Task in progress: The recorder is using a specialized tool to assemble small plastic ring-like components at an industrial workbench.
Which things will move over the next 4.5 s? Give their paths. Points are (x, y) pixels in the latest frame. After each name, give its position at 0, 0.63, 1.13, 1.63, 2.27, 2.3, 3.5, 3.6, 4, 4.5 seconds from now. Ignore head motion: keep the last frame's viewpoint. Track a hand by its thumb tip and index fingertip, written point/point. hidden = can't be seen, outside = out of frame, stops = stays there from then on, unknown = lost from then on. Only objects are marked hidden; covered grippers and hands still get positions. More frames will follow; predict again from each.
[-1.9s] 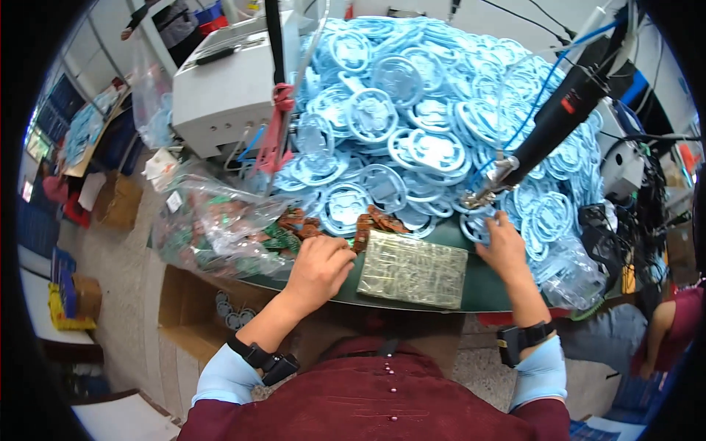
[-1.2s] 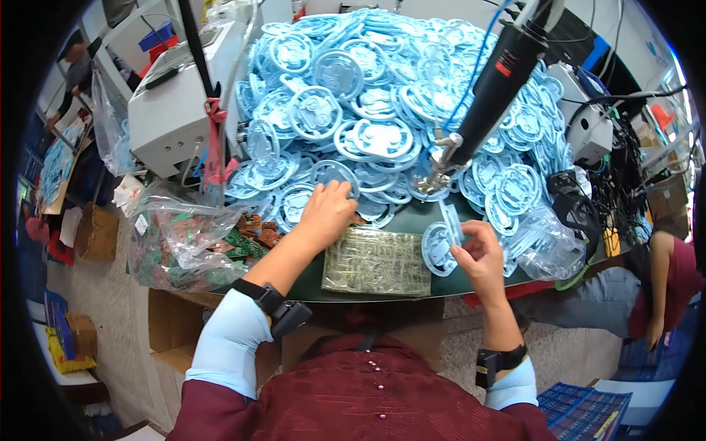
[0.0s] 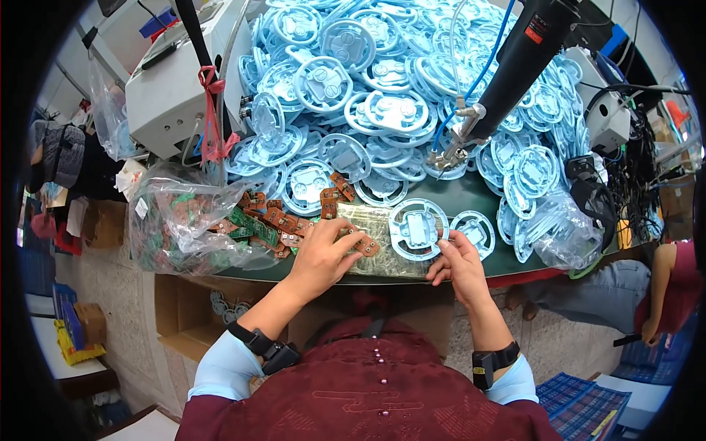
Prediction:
light blue plastic wheel base half: (419, 229) (409, 229) (411, 229) (398, 233) (398, 235) (397, 235) (391, 236) (395, 236) stops
small brown circuit board: (364, 244) (359, 246) (351, 251) (385, 238) (393, 235) (391, 234) (388, 236) (392, 235) stops
left hand: (356, 252)/(359, 237) (353, 252)/(356, 244) (350, 256)/(351, 248) (382, 242)/(383, 235) (391, 243)/(397, 229) (387, 245)/(395, 229) (379, 246)/(390, 231) (381, 246)/(393, 231) (382, 251)/(395, 231) (390, 255)/(395, 230)
right hand: (441, 241)/(435, 234) (435, 241)/(431, 228) (438, 252)/(438, 226) (417, 265)/(411, 251) (423, 265)/(419, 251) (426, 264)/(422, 249) (543, 228)/(539, 218) (545, 230)/(540, 219) (546, 235)/(541, 218) (426, 264)/(416, 244)

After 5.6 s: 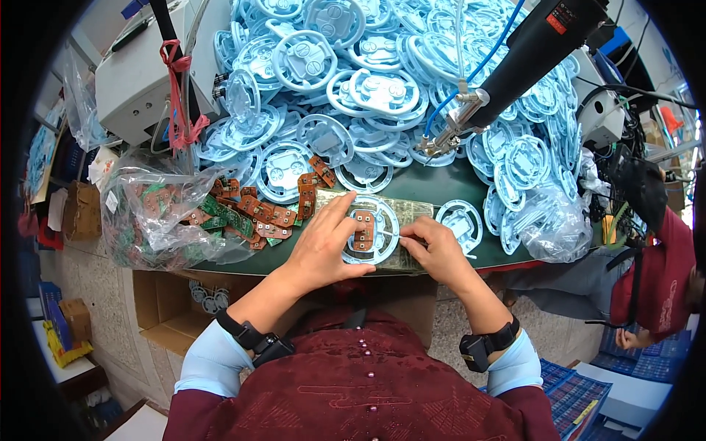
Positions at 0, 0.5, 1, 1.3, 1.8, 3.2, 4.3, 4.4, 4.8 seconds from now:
black electric screwdriver: (527, 57) (527, 57) (527, 57) (549, 50) (540, 80) (498, 45) (537, 104) (535, 101) (560, 144)
left hand: (366, 268)/(363, 223) (365, 268)/(364, 224) (365, 268)/(364, 225) (370, 265)/(368, 226) (366, 249)/(367, 213) (358, 270)/(365, 227) (362, 259)/(365, 218) stops
right hand: (403, 242)/(403, 237) (402, 238)/(403, 231) (479, 134)/(500, 110) (501, 64)/(506, 54) (469, 97)/(465, 42) (425, 59)/(433, 26) (444, 127)/(453, 70) (442, 124)/(451, 68) (452, 159)/(464, 102)

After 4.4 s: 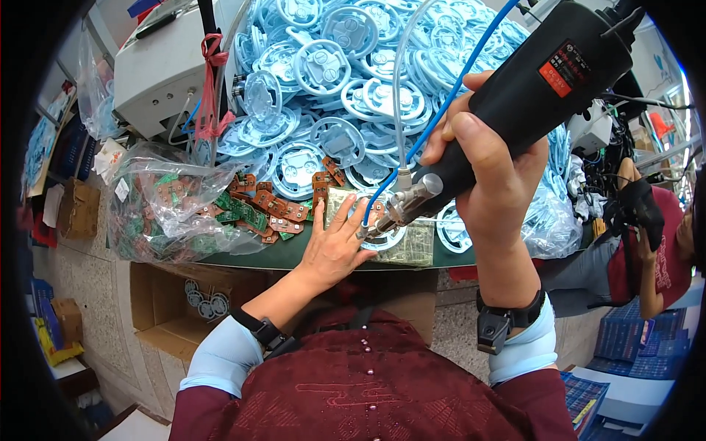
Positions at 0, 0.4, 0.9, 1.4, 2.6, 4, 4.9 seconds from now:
black electric screwdriver: (525, 104) (545, 135) (538, 100) (531, 110) (532, 65) stops
light blue plastic wheel cover half: (394, 100) (394, 100) (394, 100) (394, 100) (392, 97) (376, 216) (376, 218)
left hand: (368, 256)/(372, 217) (370, 255)/(373, 217) (376, 254)/(371, 210) (376, 256)/(373, 210) (360, 97)/(369, 91) (345, 210)/(346, 201) (351, 219)/(359, 208)
right hand: (458, 119)/(463, 78) (465, 145)/(472, 105) (472, 119)/(474, 73) (464, 126)/(470, 84) (468, 190)/(480, 167) (366, 258)/(375, 185) (366, 260)/(376, 186)

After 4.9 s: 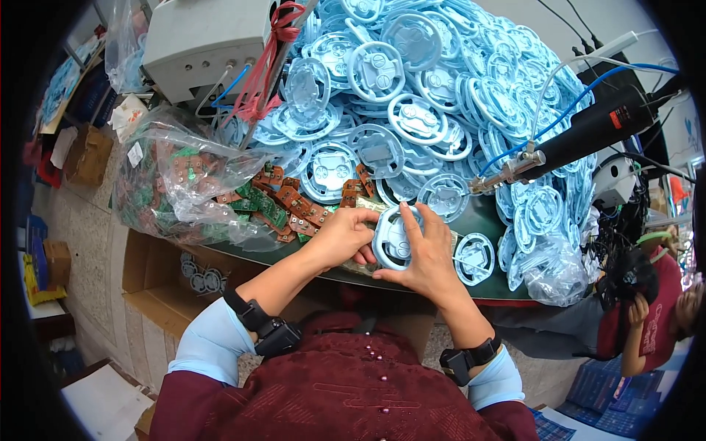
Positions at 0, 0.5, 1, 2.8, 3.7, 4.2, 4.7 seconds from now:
light blue plastic wheel base half: (397, 240) (398, 240) (399, 240) (403, 252) (398, 260) (396, 247) (399, 252)
thin light blue plastic strip: (459, 258) (459, 258) (459, 258) (445, 230) (463, 284) (453, 277) (451, 277)
black electric screwdriver: (592, 130) (592, 130) (592, 130) (592, 130) (592, 130) (600, 131) (631, 152)
light blue plastic wheel cover half: (398, 236) (397, 237) (399, 236) (429, 255) (423, 263) (411, 249) (414, 256)
left hand: (373, 233)/(382, 222) (374, 234)/(384, 222) (382, 241)/(383, 225) (404, 247)/(411, 240) (391, 275)/(416, 254) (395, 285)/(419, 255) (403, 245)/(404, 210)
right hand: (379, 276)/(406, 205) (376, 272)/(404, 204) (373, 272)/(404, 205) (405, 266)/(419, 264) (416, 251)/(413, 233) (566, 134)/(566, 121) (582, 134)/(577, 92)

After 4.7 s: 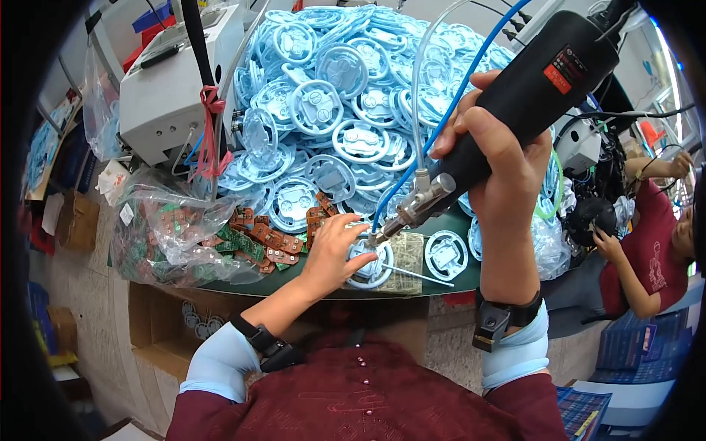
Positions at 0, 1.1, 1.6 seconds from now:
thin light blue plastic strip: (418, 276) (423, 276) (396, 268)
black electric screwdriver: (523, 108) (462, 100) (507, 65)
left hand: (372, 257)/(366, 225) (362, 278)/(354, 231) (346, 272)/(338, 223)
right hand: (470, 113)/(466, 75) (408, 120)/(419, 115) (428, 106)/(453, 64)

